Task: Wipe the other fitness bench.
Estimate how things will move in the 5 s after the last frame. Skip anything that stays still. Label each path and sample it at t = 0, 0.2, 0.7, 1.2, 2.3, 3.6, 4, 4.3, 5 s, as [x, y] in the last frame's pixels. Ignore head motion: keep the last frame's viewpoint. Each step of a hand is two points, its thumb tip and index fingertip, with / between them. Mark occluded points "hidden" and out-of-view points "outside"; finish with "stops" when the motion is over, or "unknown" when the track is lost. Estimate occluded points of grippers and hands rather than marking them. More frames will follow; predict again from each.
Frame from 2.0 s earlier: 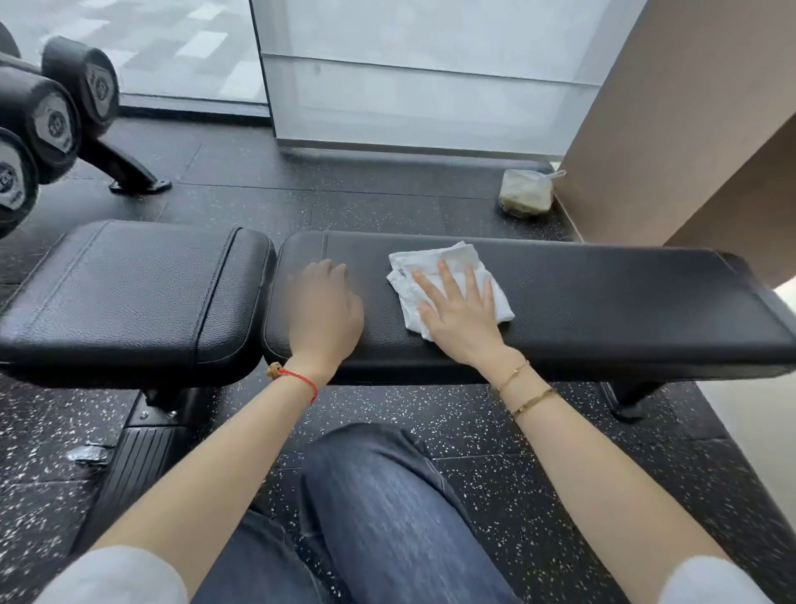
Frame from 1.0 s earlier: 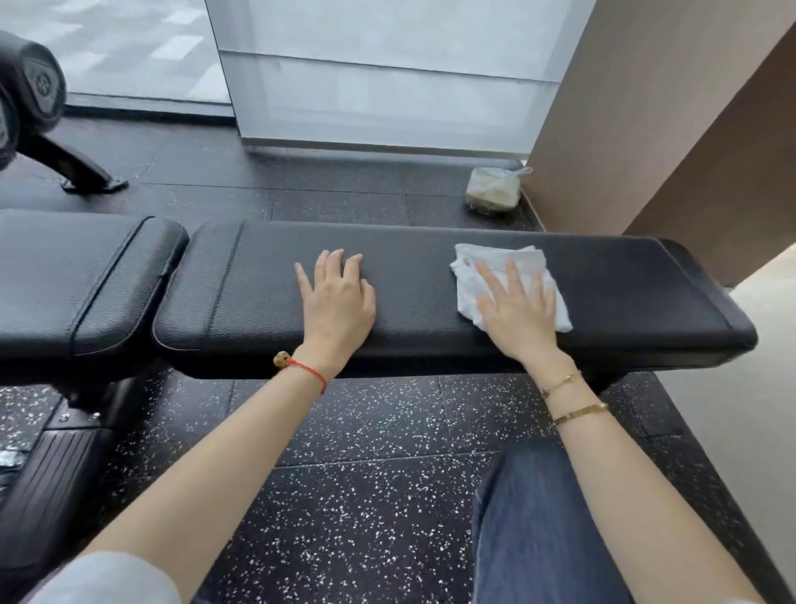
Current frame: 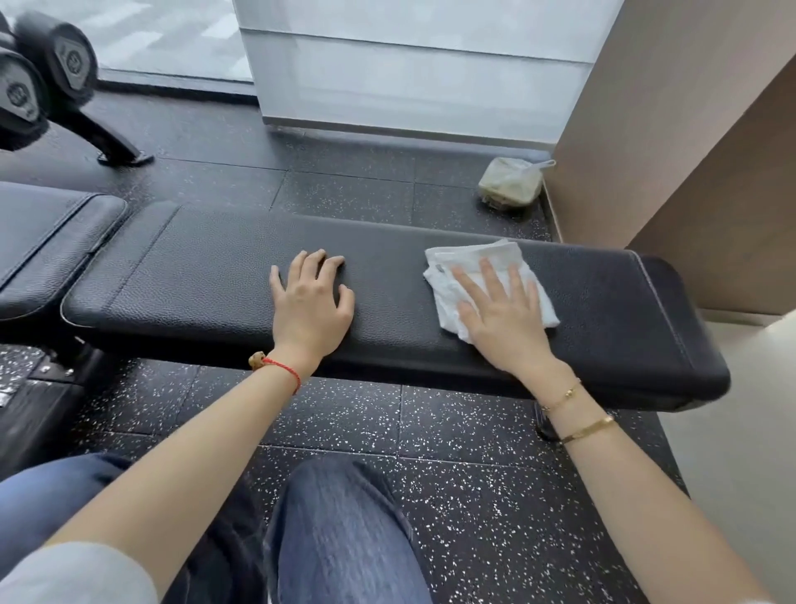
white folded towel: [489, 289] [528, 266] [492, 285] [462, 309] [296, 248] [273, 269] [341, 248] [377, 280] [418, 295]
left hand: [341, 286]/[337, 260] [342, 288]/[337, 259] [342, 289]/[335, 258] [343, 290]/[336, 258] [203, 285]/[189, 253] [196, 278]/[180, 247] [234, 273]/[228, 241] [257, 270]/[255, 240] [274, 266]/[272, 240]
right hand: [463, 301]/[458, 267] [500, 270]/[504, 241] [468, 295]/[462, 262] [437, 325]/[428, 286] [270, 265]/[261, 234] [253, 290]/[237, 258] [311, 264]/[309, 232] [358, 294]/[349, 259] [393, 310]/[389, 273]

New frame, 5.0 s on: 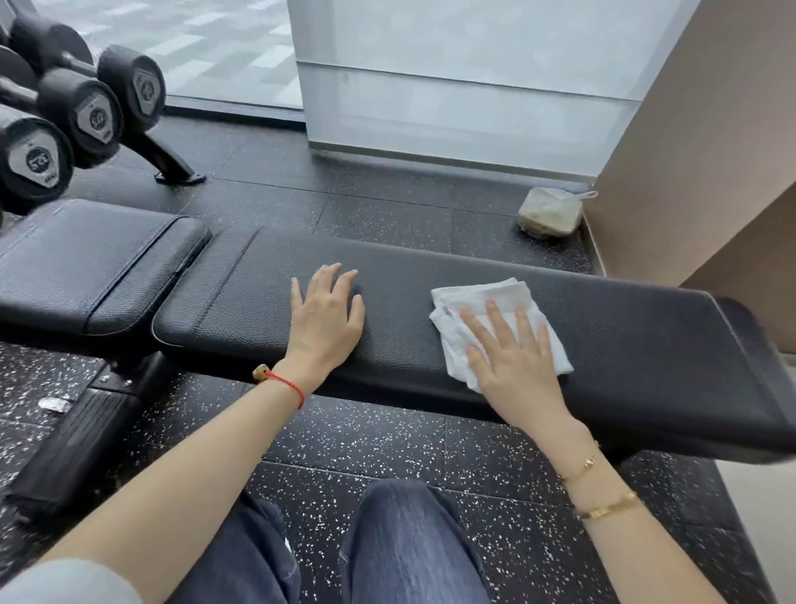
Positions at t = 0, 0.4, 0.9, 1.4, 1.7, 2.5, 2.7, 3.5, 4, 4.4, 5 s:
white folded towel: [498, 331] [553, 334] [710, 358] [579, 304] [563, 313] [507, 288] [444, 273] [415, 297] [486, 287] [434, 307] [349, 267]
left hand: [355, 295]/[351, 269] [438, 311]/[439, 282] [493, 331]/[490, 302] [490, 331]/[489, 305] [454, 320]/[458, 299] [337, 293]/[336, 280] [338, 294]/[338, 279] [333, 296]/[334, 278] [337, 299]/[334, 279] [335, 298]/[336, 280] [277, 293]/[276, 269]
right hand: [473, 345]/[467, 308] [522, 342]/[522, 304] [673, 357]/[682, 327] [549, 311]/[548, 279] [537, 320]/[535, 288] [481, 294]/[480, 265] [416, 283]/[414, 253] [389, 313]/[382, 279] [456, 294]/[458, 263] [413, 320]/[403, 286] [324, 282]/[317, 252]

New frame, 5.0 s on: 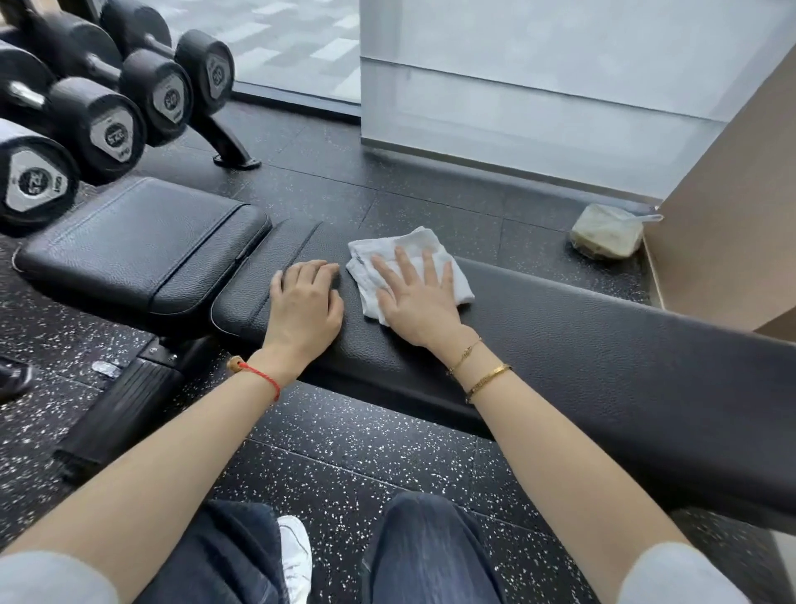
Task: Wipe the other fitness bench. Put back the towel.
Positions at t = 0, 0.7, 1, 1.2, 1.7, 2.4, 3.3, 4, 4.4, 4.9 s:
white folded towel: [407, 274] [518, 318] [587, 352] [621, 352] [527, 339] [510, 344] [455, 267] hidden hidden hidden
left hand: [332, 293]/[333, 269] [387, 306]/[392, 286] [430, 319]/[434, 302] [428, 319]/[433, 301] [423, 319]/[427, 301] [438, 337]/[444, 314] [360, 241]/[366, 232] unknown
right hand: [380, 287]/[375, 255] [490, 327]/[487, 291] [555, 357]/[556, 319] [587, 351]/[594, 316] [493, 348]/[493, 308] [548, 350]/[566, 344] [474, 250]/[472, 247] unknown

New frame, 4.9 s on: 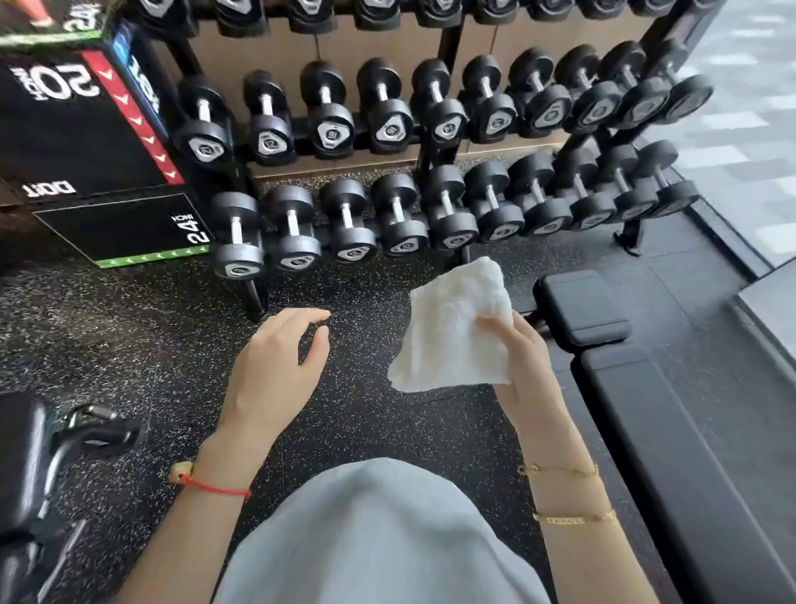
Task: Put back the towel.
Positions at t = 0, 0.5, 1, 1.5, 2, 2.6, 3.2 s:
white folded towel: [455, 329] [214, 259] [78, 130] outside outside outside outside
left hand: [321, 330]/[328, 315] [57, 308]/[65, 294] outside outside outside outside outside
right hand: [476, 320]/[468, 314] [228, 243]/[222, 239] [85, 112]/[81, 114] outside outside outside outside

